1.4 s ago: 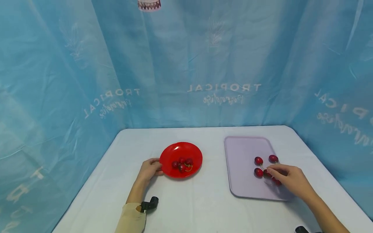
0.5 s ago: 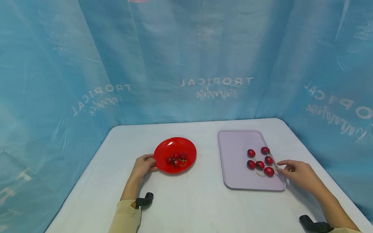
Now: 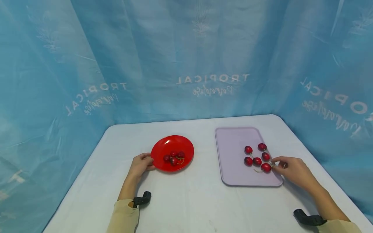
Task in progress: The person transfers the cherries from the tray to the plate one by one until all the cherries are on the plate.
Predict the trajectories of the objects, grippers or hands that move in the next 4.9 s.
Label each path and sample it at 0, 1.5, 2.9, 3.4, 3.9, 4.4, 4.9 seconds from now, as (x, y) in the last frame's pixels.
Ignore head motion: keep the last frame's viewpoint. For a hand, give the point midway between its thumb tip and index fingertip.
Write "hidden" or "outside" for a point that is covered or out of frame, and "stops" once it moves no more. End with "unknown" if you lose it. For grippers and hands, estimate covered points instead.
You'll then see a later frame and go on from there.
pair of red cherries: (262, 159) (259, 159) (228, 153) (219, 153) (210, 151) (200, 150) (192, 149)
right hand: (274, 166) (269, 156) (235, 148) (226, 147) (215, 146) (205, 144) (197, 144)

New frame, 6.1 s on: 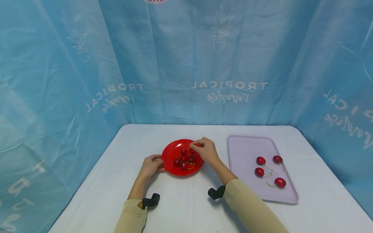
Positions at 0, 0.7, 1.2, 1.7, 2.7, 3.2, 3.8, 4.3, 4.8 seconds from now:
pair of red cherries: (186, 151) (180, 157) stops
right hand: (192, 146) (186, 154) (189, 155) (193, 155) (207, 156) (216, 157) (226, 160) (239, 159) (255, 158)

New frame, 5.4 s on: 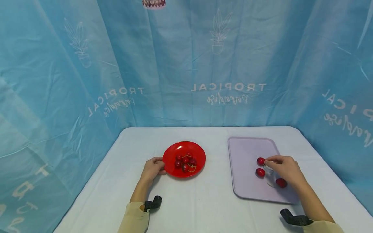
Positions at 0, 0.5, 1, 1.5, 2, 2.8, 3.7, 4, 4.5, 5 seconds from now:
pair of red cherries: (261, 167) (261, 167) (261, 167) (260, 166) (260, 165) (251, 161) (237, 159) (233, 155) (226, 151) (215, 152)
right hand: (266, 162) (272, 168) (272, 172) (271, 170) (270, 168) (262, 163) (247, 159) (241, 156) (235, 151) (224, 152)

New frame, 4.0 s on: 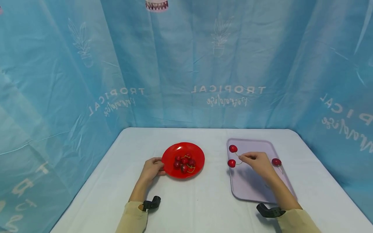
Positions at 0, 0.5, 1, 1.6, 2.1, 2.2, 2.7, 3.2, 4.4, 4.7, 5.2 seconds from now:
pair of red cherries: (233, 156) (226, 152) (216, 153) (205, 156) (197, 161) (196, 161) (192, 163) stops
right hand: (241, 157) (235, 153) (224, 154) (212, 157) (204, 160) (204, 160) (201, 163) (204, 161) (220, 160) (226, 160) (236, 161)

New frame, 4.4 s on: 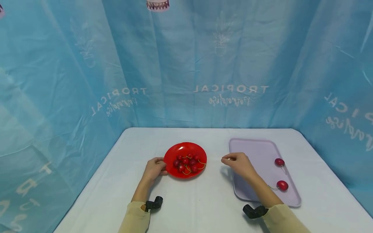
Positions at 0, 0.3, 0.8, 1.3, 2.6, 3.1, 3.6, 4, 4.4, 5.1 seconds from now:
right hand: (223, 160) (228, 160) (238, 161) (245, 163) (282, 161) (288, 166) (286, 170) stops

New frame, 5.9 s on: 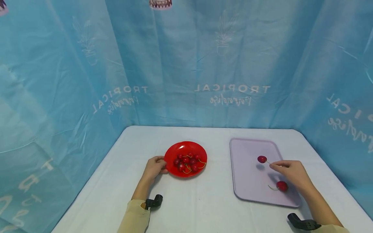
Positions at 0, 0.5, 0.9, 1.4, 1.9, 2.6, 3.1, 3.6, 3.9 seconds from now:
single dark red cherry: (262, 159) (254, 158) (245, 157) (236, 157) (226, 156) (217, 153) (210, 149) (204, 149) (200, 149)
right hand: (273, 166) (263, 164) (254, 163) (245, 162) (235, 161) (226, 158) (217, 155) (211, 153) (207, 153)

